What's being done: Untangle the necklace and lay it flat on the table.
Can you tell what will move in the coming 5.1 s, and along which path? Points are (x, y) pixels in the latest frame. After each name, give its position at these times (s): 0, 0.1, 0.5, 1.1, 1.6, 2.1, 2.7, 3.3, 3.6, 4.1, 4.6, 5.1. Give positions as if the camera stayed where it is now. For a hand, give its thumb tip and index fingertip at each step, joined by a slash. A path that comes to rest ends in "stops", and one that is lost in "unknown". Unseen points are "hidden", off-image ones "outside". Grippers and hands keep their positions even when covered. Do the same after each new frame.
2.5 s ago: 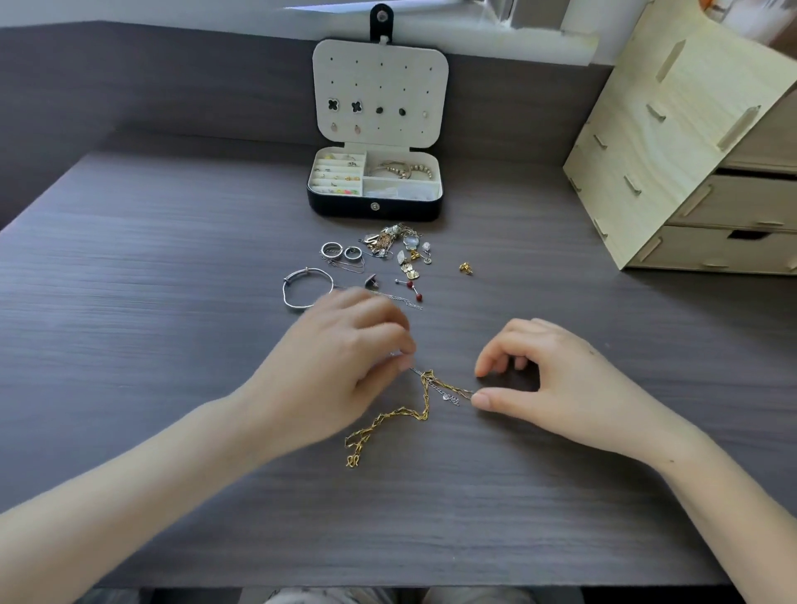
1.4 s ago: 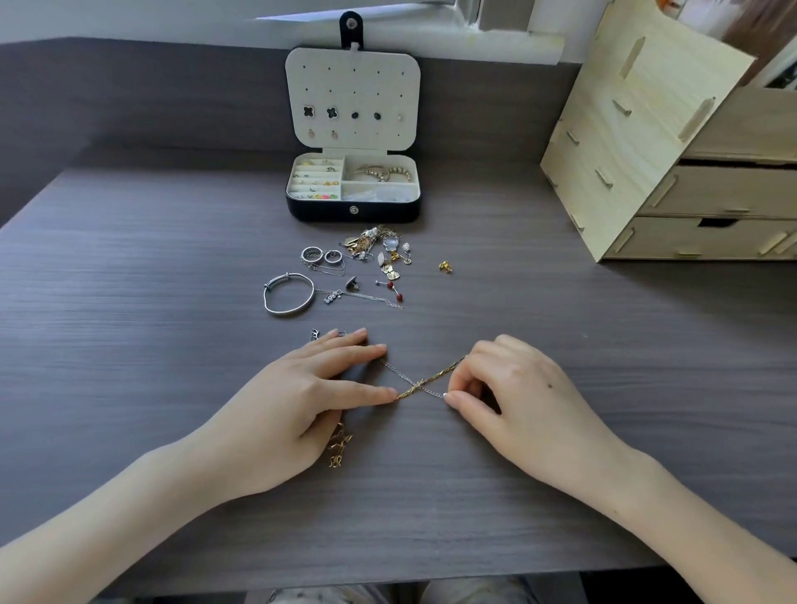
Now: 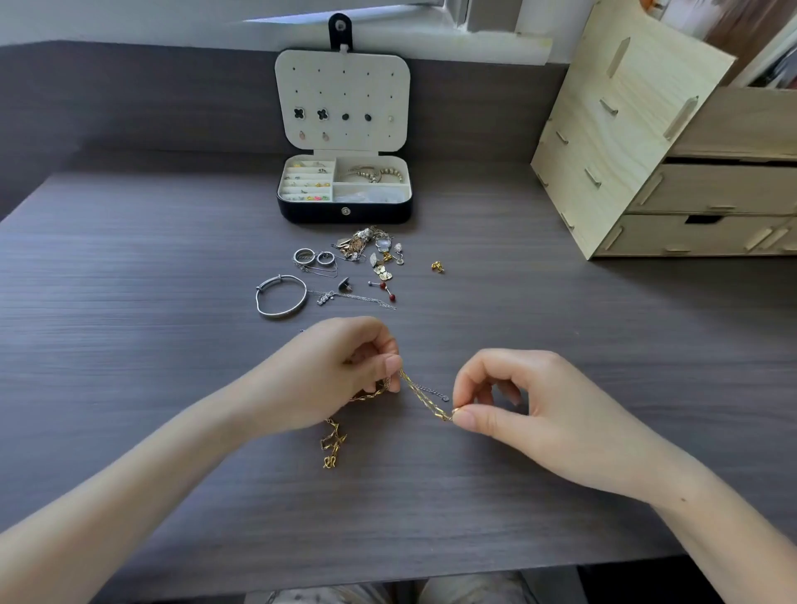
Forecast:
gold chain necklace with pendant: (401, 380) (398, 381) (382, 409) (388, 405) (383, 406) (405, 411) (377, 410) (264, 305) (110, 251) (70, 284) (46, 277) (46, 277)
silver necklace with small charm: (430, 392) (428, 394) (410, 401) (398, 387) (395, 374) (414, 377) (422, 381) (386, 380) (386, 380) (386, 380) (386, 380) (415, 389)
left hand: (401, 358)/(395, 370) (395, 361)/(388, 373) (391, 357)/(388, 366) (346, 409)/(348, 411) (331, 405)/(336, 418) (400, 383)/(385, 383) (389, 322)/(377, 351) (311, 283)/(305, 299) (125, 268)/(111, 294) (65, 253)/(58, 259) (87, 235)/(72, 233) (404, 337)/(409, 335)
right hand: (445, 413)/(461, 416) (444, 430)/(458, 431) (435, 405)/(439, 397) (463, 345)/(472, 359) (486, 319)/(492, 332) (498, 362)/(507, 379) (506, 380)/(517, 390) (348, 291)/(345, 320) (285, 240)/(285, 260) (217, 297)/(212, 294) (288, 321)/(289, 327) (491, 384)/(494, 368)

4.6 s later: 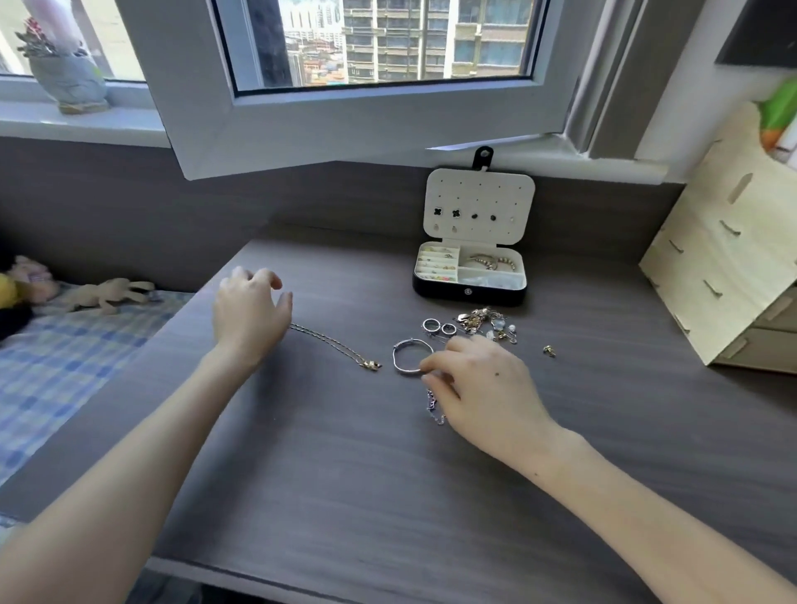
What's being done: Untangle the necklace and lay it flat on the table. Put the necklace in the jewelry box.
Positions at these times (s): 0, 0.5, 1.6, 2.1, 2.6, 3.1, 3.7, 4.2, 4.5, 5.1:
silver necklace with small charm: (437, 413) (534, 457) (450, 382) (309, 368) (291, 367) stops
silver bangle: (413, 356) (413, 356) (413, 356) (413, 356) (413, 356) (419, 352) (410, 333) (422, 325) (425, 326) (487, 457)
thin silver necklace with bar pendant: (473, 367) (473, 367) (473, 367) (473, 367) (473, 367) (473, 367) (444, 356) (440, 333) (445, 348) (536, 465)
left hand: (281, 289)/(270, 286) (524, 411)/(527, 409) (381, 370)/(377, 385) (240, 330)/(238, 335) (332, 318)/(332, 323) (431, 359)/(423, 357) (411, 332)/(407, 336) (423, 320)/(421, 327) (423, 314)/(422, 323) (520, 455)/(519, 442)
right hand: (427, 379)/(425, 383) (608, 473)/(611, 457) (525, 379)/(516, 378) (380, 371)/(373, 373) (442, 377)/(448, 384) (510, 367)/(519, 371) (480, 373)/(487, 377) (418, 333)/(426, 330) (440, 344)/(437, 347) (556, 463)/(548, 469)

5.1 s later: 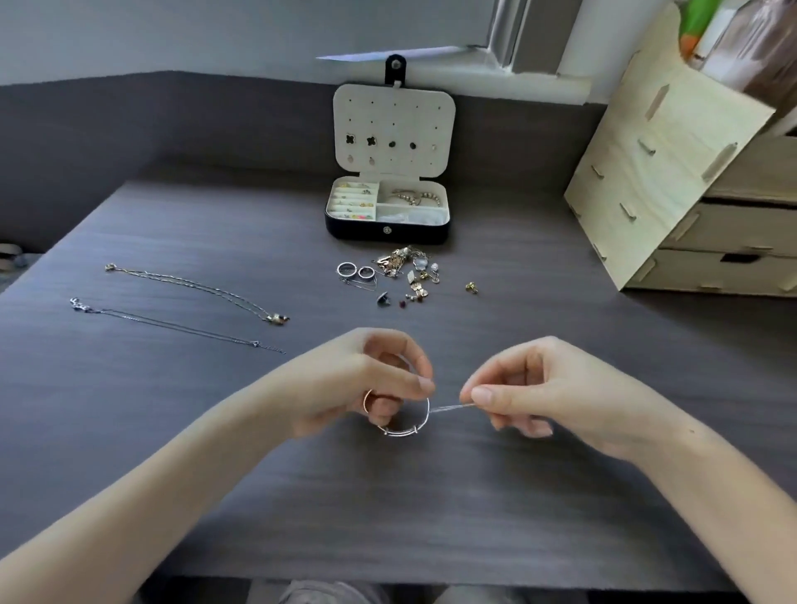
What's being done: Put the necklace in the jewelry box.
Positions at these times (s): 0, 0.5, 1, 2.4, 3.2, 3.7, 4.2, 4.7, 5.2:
silver bangle: (396, 406) (410, 372) (416, 369) (401, 354) (391, 386) (387, 383) (380, 385) (384, 382) (387, 373)
thin silver necklace with bar pendant: (448, 407) (463, 387) (468, 365) (445, 363) (464, 357) (467, 348) (445, 368) (451, 329) (478, 268)
left hand: (430, 400)/(430, 385) (425, 377)/(436, 382) (445, 375)/(442, 383) (440, 357)/(435, 367) (444, 344)/(442, 365) (452, 355)/(450, 368) (450, 354)/(446, 367) (438, 312)/(443, 359) (432, 299)/(440, 349)
right hand: (465, 403)/(460, 409) (490, 394)/(477, 382) (488, 358)/(476, 356) (448, 366)/(454, 371) (480, 337)/(464, 352) (475, 323)/(466, 332) (463, 347)/(453, 345) (474, 289)/(464, 287) (528, 189)/(516, 183)

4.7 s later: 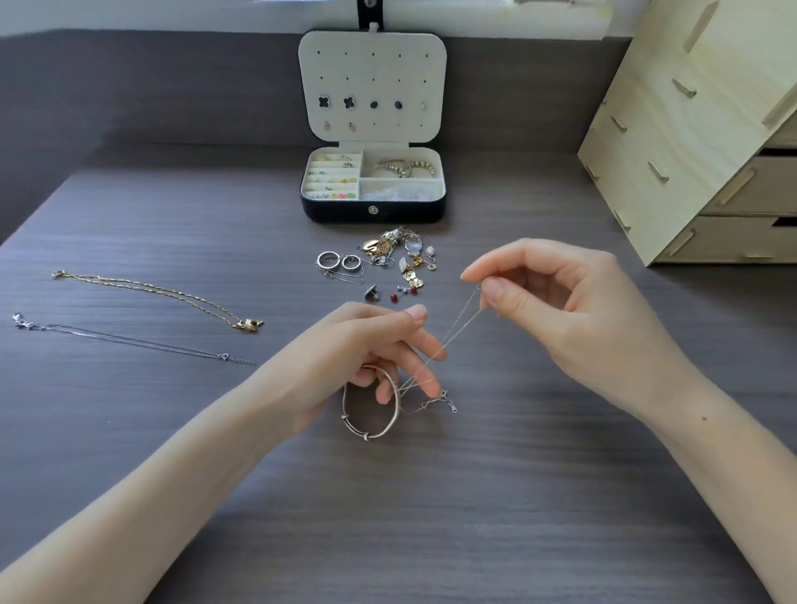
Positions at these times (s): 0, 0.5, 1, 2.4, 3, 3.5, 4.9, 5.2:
silver bangle: (370, 402) (380, 387) (382, 346) (295, 245) (295, 230) (286, 227) stops
thin silver necklace with bar pendant: (446, 341) (478, 259) (508, 211) (538, 150) (321, 123) (188, 294) (117, 391) (117, 391)
left hand: (430, 314)/(441, 365) (423, 298)/(436, 355) (420, 289)/(409, 300) (272, 231)/(261, 201) (281, 185)/(292, 198) (102, 313)/(98, 331) (347, 251)/(338, 236) (332, 253)/(330, 248)
right hand: (474, 284)/(461, 284) (540, 153)/(525, 145) (595, 93)/(584, 76) (580, 10)/outside outside (300, 247)/(266, 253) (344, 251)/(350, 246) (349, 243)/(355, 249)

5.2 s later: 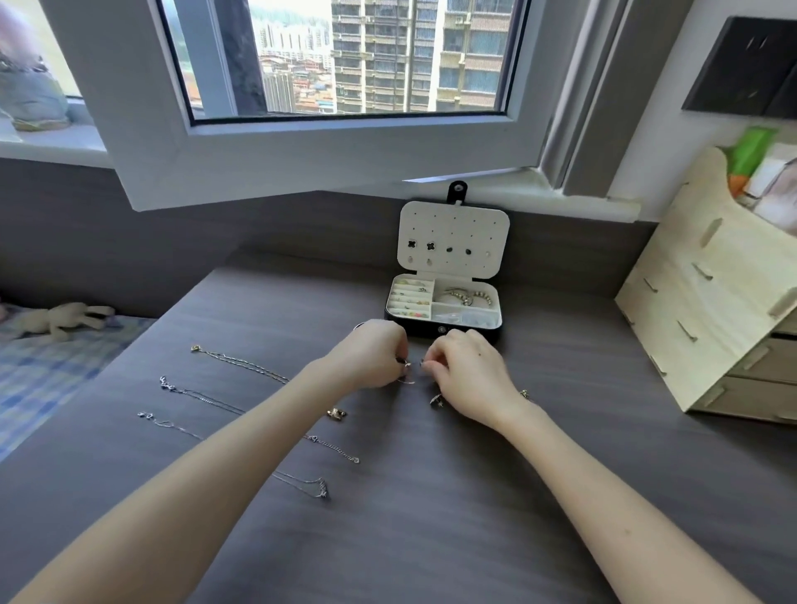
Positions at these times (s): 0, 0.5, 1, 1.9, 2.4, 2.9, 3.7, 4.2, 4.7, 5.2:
silver ring: (406, 365) (451, 364) (548, 463) (438, 462) hidden hidden (456, 454) stops
smaller silver ring: (425, 365) (505, 374) (611, 479) (483, 448) (477, 455) (477, 455) (466, 440) (487, 437) stops
silver necklace with crystal pendant: (411, 381) (473, 396) (595, 550) (507, 497) (504, 496) (500, 499) (479, 499) (467, 496) (476, 495) (476, 494)
left hand: (405, 360)/(403, 355) (461, 348)/(466, 371) (558, 436)/(553, 463) (448, 450)/(434, 448) (439, 457)/(445, 456) (442, 477)/(457, 479) (426, 488)/(440, 512) (430, 477)/(449, 493) (461, 500)/(452, 501) (464, 487)/(454, 495)
right hand: (422, 355)/(425, 359) (505, 371)/(503, 385) (612, 472)/(607, 486) (484, 445)/(488, 454) (492, 460)/(500, 467) (502, 545)/(534, 531) (454, 443)/(467, 430) (462, 495)/(462, 482) (467, 470)/(489, 500) (473, 441)/(498, 495)

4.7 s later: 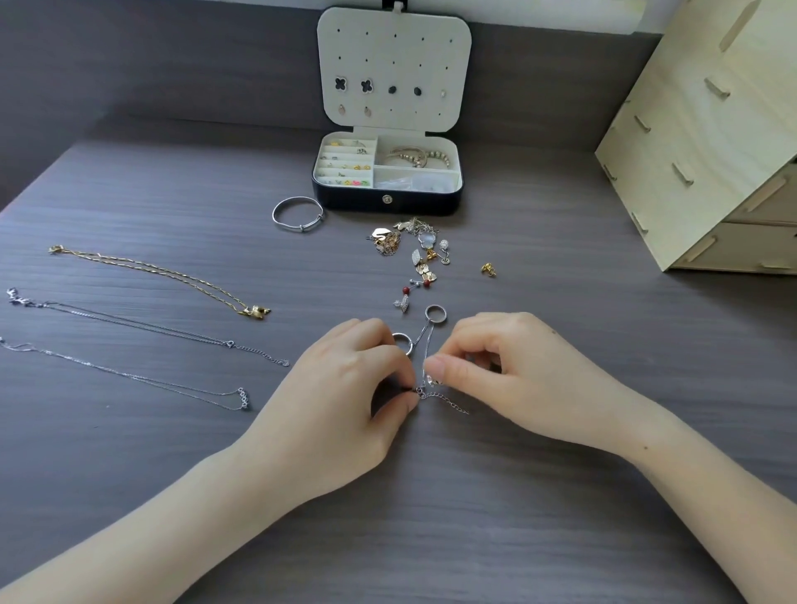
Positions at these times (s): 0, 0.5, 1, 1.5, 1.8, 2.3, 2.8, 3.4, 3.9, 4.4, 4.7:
silver necklace with crystal pendant: (430, 386) (431, 384) (429, 382) (434, 382) (431, 380) (430, 371) (425, 365) (429, 381) (442, 379) (453, 373) (454, 370)
left hand: (414, 393)/(404, 394) (416, 378)/(406, 388) (408, 352)/(407, 362) (420, 364)/(405, 379) (414, 351)/(401, 369) (423, 339)/(415, 352) (415, 331)/(418, 345) (410, 375)/(415, 366) (421, 372)/(440, 362) (447, 380)/(452, 373) (452, 372)/(441, 374)
right hand: (417, 360)/(446, 389) (424, 326)/(455, 383) (445, 329)/(474, 380) (449, 329)/(470, 376) (445, 326)/(477, 378) (443, 328)/(473, 379) (416, 391)/(434, 405) (431, 358)/(425, 348) (448, 337)/(459, 344) (450, 319)/(450, 334) (460, 311)/(462, 324)

